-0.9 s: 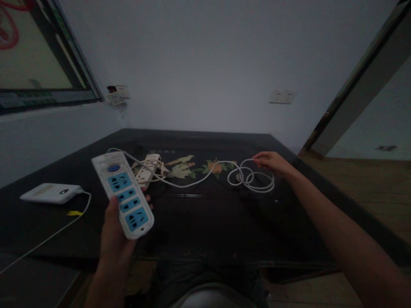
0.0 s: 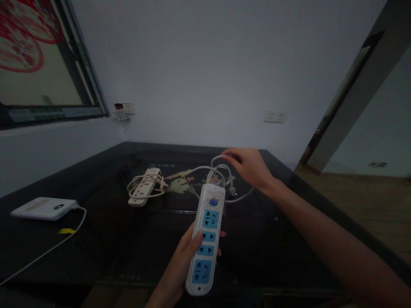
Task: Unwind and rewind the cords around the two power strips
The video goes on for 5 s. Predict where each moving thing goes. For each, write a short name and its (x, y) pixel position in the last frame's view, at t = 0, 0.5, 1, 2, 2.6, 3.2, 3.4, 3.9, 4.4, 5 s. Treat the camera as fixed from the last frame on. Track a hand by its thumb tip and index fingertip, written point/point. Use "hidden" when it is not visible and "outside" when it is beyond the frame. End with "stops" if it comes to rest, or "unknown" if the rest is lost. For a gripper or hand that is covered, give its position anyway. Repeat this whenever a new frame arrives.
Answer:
white power strip with blue sockets: (207, 235) (203, 236) (204, 244) (210, 241) (182, 231) (178, 233) (174, 234) (165, 241) (173, 239) (184, 243)
left hand: (204, 228)/(212, 222) (200, 229)/(207, 222) (201, 235)/(208, 231) (209, 242)/(209, 226) (174, 238)/(187, 226) (172, 223)/(189, 225) (172, 226)/(187, 224) (172, 242)/(178, 236) (175, 234)/(184, 235) (177, 243)/(196, 243)
right hand: (222, 157)/(220, 158) (237, 170)/(237, 173) (230, 197)/(238, 193) (231, 211)/(235, 214) (266, 212)/(265, 212) (252, 212)/(247, 210) (233, 196)/(229, 191) (235, 188)/(231, 186) (265, 175)/(263, 172) (273, 174)/(276, 171)

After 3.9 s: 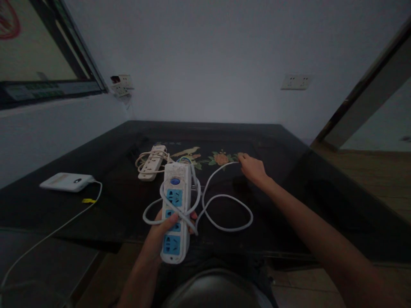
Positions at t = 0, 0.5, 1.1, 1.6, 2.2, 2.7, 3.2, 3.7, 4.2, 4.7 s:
white power strip with blue sockets: (175, 210) (181, 209) (191, 214) (193, 193) (191, 188) (193, 177) (197, 180) (202, 187) (195, 183) (194, 177)
left hand: (180, 212)/(185, 207) (182, 206)/(191, 206) (184, 214)/(203, 213) (188, 192)/(204, 194) (187, 191)/(203, 190) (190, 172)/(195, 167) (199, 178)/(204, 171) (201, 184)/(213, 181) (193, 181)/(203, 171) (195, 172)/(201, 170)
right hand: (243, 163)/(240, 161) (281, 148)/(278, 144) (292, 144)/(298, 141) (232, 166)/(230, 159) (222, 166)/(222, 168) (231, 166)/(234, 176) (230, 178)/(224, 178) (233, 184)/(220, 183) (244, 175)/(238, 167) (235, 171)/(227, 165)

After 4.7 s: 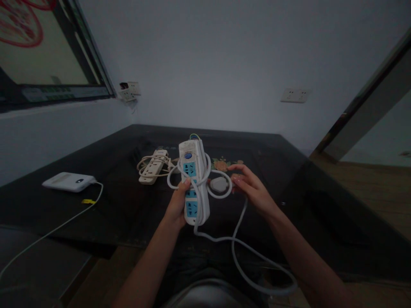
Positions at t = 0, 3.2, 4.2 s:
white power strip with blue sockets: (193, 182) (197, 195) (178, 192)
left hand: (194, 178)/(200, 176) (201, 197)/(202, 190) (183, 191)/(184, 185)
right hand: (233, 178)/(226, 172) (245, 179)/(248, 182) (263, 173)/(265, 170)

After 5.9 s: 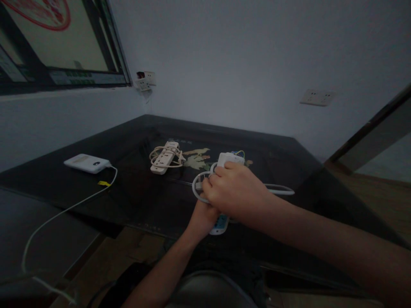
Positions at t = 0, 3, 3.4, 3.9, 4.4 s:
white power strip with blue sockets: (225, 193) (334, 279) (315, 274) (242, 231) (241, 220)
left hand: (227, 201)/(223, 197) outside/(293, 235) outside/(309, 236) (252, 240)/(250, 213) (251, 228)/(244, 197)

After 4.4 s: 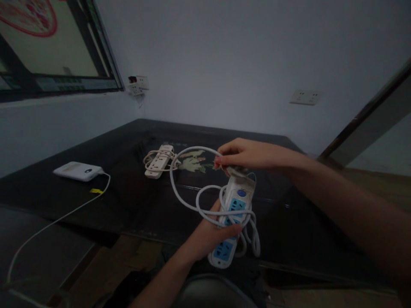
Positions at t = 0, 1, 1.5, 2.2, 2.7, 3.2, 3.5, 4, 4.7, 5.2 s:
white power strip with blue sockets: (233, 219) (236, 228) (225, 222) (234, 221) (229, 221) (228, 220) (226, 219) (228, 219) (234, 229) (234, 228)
left hand: (243, 227)/(237, 197) (244, 241)/(244, 214) (224, 236)/(224, 201) (231, 239)/(236, 226) (230, 221)/(228, 206) (227, 218)/(229, 206) (226, 220)/(227, 207) (232, 231)/(232, 213) (231, 232)/(234, 224) (228, 233)/(233, 224)
right hand: (215, 164)/(221, 173) (225, 207)/(228, 205) (223, 199)/(227, 199) (204, 200)/(212, 201) (204, 195)/(207, 198) (212, 200)/(209, 199) (219, 197)/(218, 196) (223, 206)/(209, 197) (227, 200)/(223, 205) (228, 199)/(220, 204)

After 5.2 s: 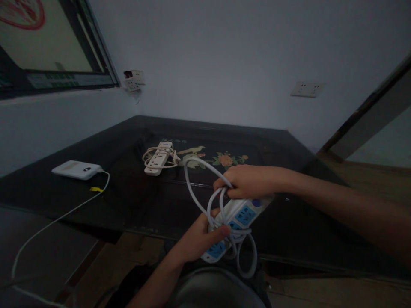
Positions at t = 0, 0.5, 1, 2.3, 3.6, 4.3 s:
white power strip with blue sockets: (236, 222) (226, 218) (207, 200) (215, 198) (222, 203) (209, 169)
left hand: (230, 228)/(234, 219) (203, 224)/(226, 217) (192, 200)/(212, 204) (206, 205)/(208, 192) (215, 208)/(218, 200) (207, 166)/(211, 169)

